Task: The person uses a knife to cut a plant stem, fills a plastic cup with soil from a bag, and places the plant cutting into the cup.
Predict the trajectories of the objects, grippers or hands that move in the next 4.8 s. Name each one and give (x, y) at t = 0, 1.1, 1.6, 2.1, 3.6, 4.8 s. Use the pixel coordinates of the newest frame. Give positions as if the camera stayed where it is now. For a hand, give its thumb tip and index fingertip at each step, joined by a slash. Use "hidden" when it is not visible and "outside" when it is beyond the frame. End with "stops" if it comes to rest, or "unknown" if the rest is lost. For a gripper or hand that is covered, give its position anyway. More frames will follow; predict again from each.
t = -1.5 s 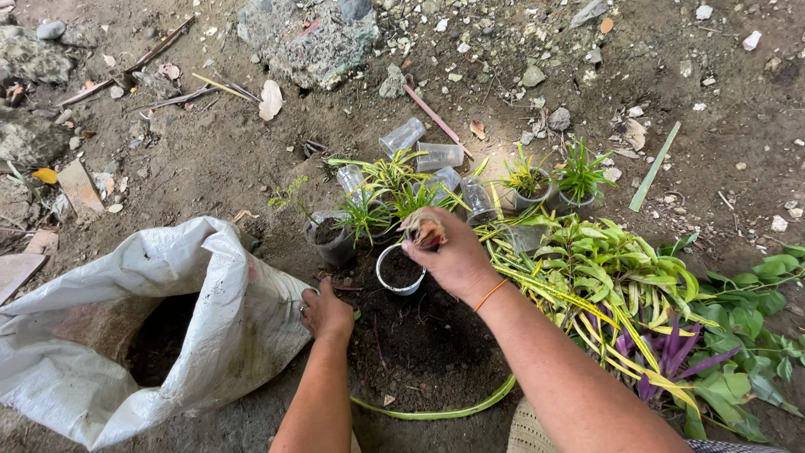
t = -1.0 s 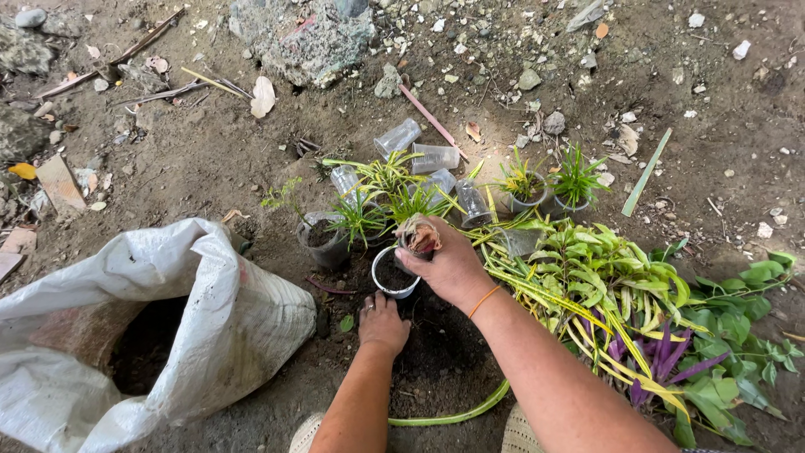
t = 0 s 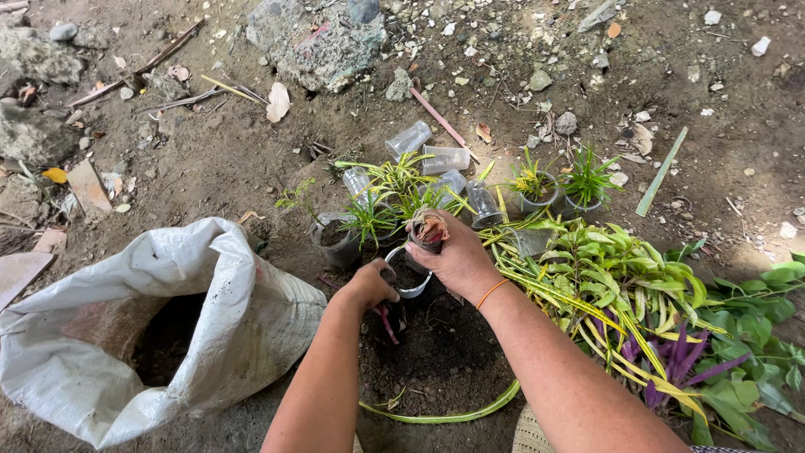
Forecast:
large knife with wrapped handle: (421, 239) (407, 262) (430, 236) (440, 239) (430, 244) (412, 255)
white-rimmed plastic cup of soil: (406, 273) (398, 276) (401, 271) (405, 277) (397, 277) (390, 274)
left hand: (396, 300)/(393, 279) (400, 286)/(378, 273) (383, 288)/(383, 262) (399, 297)/(386, 276) (388, 286)/(387, 275) (393, 291)/(392, 273)
right hand: (409, 249)/(416, 224) (389, 271)/(394, 251) (422, 247)/(428, 229) (431, 232)/(439, 221) (420, 243)/(430, 231) (396, 264)/(403, 248)

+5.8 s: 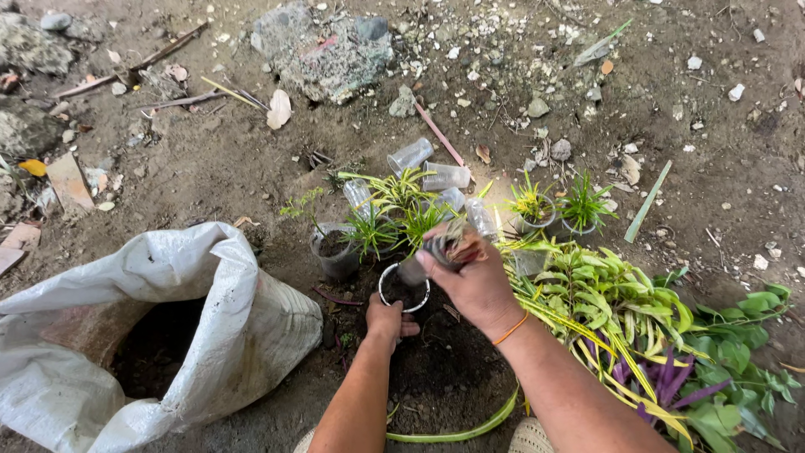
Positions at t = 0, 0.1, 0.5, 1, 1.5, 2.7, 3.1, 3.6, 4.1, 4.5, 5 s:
large knife with wrapped handle: (434, 257) (435, 254) (449, 259) (436, 262) (427, 274) (442, 259) (457, 251) (447, 261) (447, 256) (425, 276) (431, 269)
left hand: (399, 302)/(391, 294) (398, 303)/(391, 295) (386, 300)/(385, 277) (397, 300)/(394, 287) stops
right hand: (422, 262)/(431, 246) (424, 261)/(432, 247) (437, 268)/(438, 246) (420, 270)/(424, 253) (409, 282)/(411, 259) (432, 254)/(439, 237) (451, 247)/(455, 233) (430, 259)/(437, 245) (430, 260)/(439, 244) (403, 285)/(408, 266) (420, 275)/(425, 256)

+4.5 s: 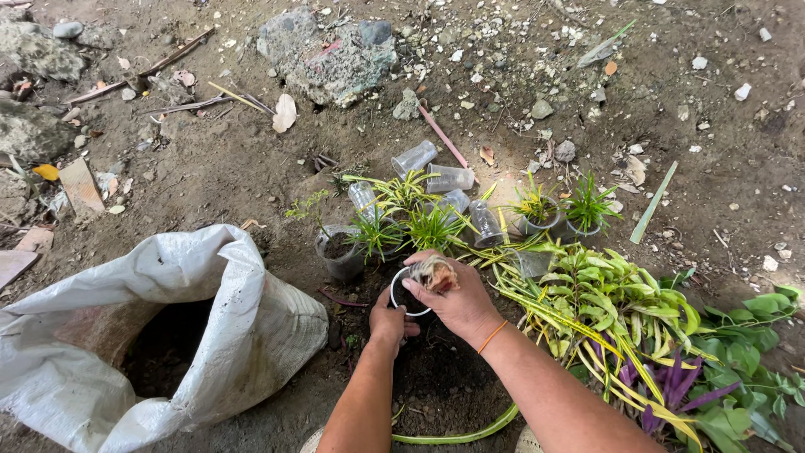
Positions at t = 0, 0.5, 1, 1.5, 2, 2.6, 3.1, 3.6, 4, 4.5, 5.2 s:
large knife with wrapped handle: (426, 276) (432, 269) (445, 253) (455, 252) (444, 258) (435, 269) (461, 265) (463, 249) (451, 255) (446, 262) (432, 267)
right hand: (404, 285)/(410, 267) (422, 275)/(426, 256) (435, 259)/(438, 242) (446, 247)/(450, 235) (432, 264)/(438, 249) (421, 273)/(426, 256) (449, 257)/(455, 246) (460, 247)/(464, 235) (441, 251)/(448, 239) (438, 256)/(442, 247) (418, 272)/(424, 254)

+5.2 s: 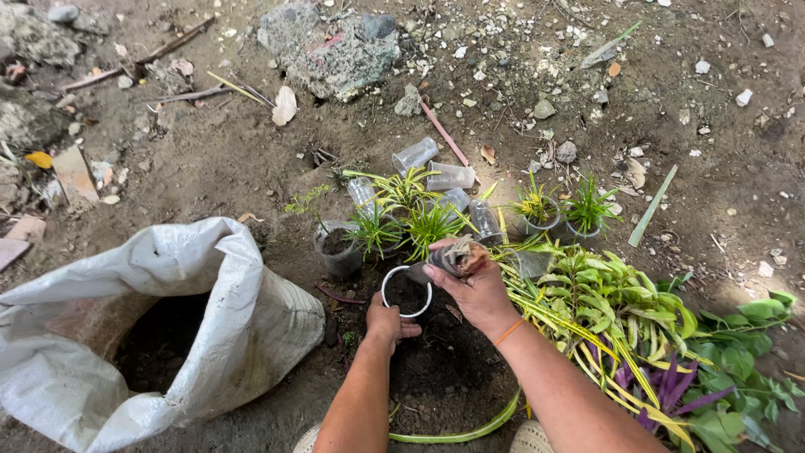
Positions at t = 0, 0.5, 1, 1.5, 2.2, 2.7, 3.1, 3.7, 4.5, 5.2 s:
left hand: (394, 308)/(394, 292) (396, 305)/(395, 293) (397, 310)/(394, 296) (403, 308)/(396, 302) (402, 305)/(398, 299) (380, 289)/(370, 273) (385, 292)/(383, 276) (389, 298)/(389, 285) (396, 311)/(391, 296) (391, 307)/(384, 286)
right hand: (425, 268)/(431, 250) (441, 251)/(446, 240) (418, 277)/(424, 257) (430, 264)/(439, 247) (439, 254)/(446, 242) (431, 263)/(437, 251) (440, 255)/(447, 244) (442, 254)/(449, 242) (429, 268)/(435, 253) (431, 290)/(428, 269)

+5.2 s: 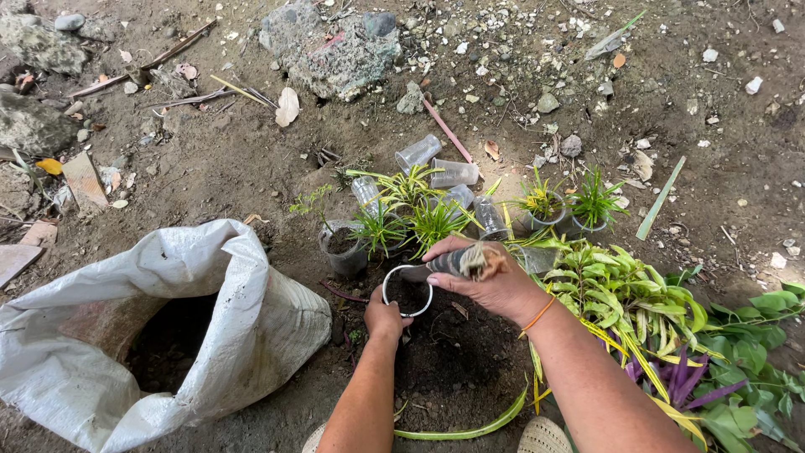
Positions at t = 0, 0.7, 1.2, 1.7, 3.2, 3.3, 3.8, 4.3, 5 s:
large knife with wrapped handle: (440, 266) (451, 251) (446, 259) (434, 261) (466, 259) (484, 263) (421, 276) (473, 250) (502, 298)
white-rimmed plastic cup of soil: (406, 292) (408, 282) (408, 290) (401, 291) (405, 281) (405, 285) (407, 287) (400, 279) (375, 288)
left hand: (394, 304)/(387, 284) (402, 303)/(394, 288) (386, 291)/(385, 277) (391, 308)/(379, 289) (409, 300)/(393, 287) (407, 299)/(391, 286) (404, 309)/(387, 287) (392, 301)/(385, 275) (363, 304)/(363, 283)
right hand: (432, 286)/(429, 266) (433, 260)/(440, 245) (423, 280)/(425, 262) (423, 264)/(431, 251) (463, 250)/(466, 248) (486, 243)/(491, 241) (413, 282)/(420, 263) (484, 247)/(491, 237) (535, 299)/(522, 302)

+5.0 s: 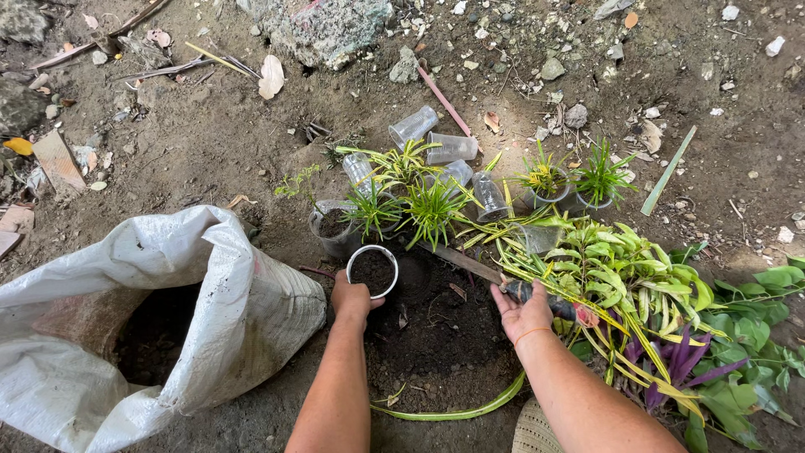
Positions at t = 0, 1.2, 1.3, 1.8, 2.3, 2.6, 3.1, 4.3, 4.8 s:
large knife with wrapped handle: (502, 281) (485, 295) stops
white-rimmed plastic cup of soil: (372, 272) (396, 278) stops
left hand: (359, 289)/(359, 267) (380, 264)/(382, 252) (395, 261)/(400, 253) (381, 259)/(385, 255) (385, 268)/(387, 253) (390, 261)/(398, 249) (397, 324)/(405, 324) (406, 284)/(398, 263) (392, 269)/(389, 252)
right hand: (536, 279)/(522, 282) (426, 288)/(423, 274) (419, 283)/(410, 265) (393, 268)/(391, 257) (397, 274)/(397, 265) (400, 254)/(408, 250) (432, 331)/(425, 329) (411, 276)/(406, 255) (401, 264)/(391, 244)

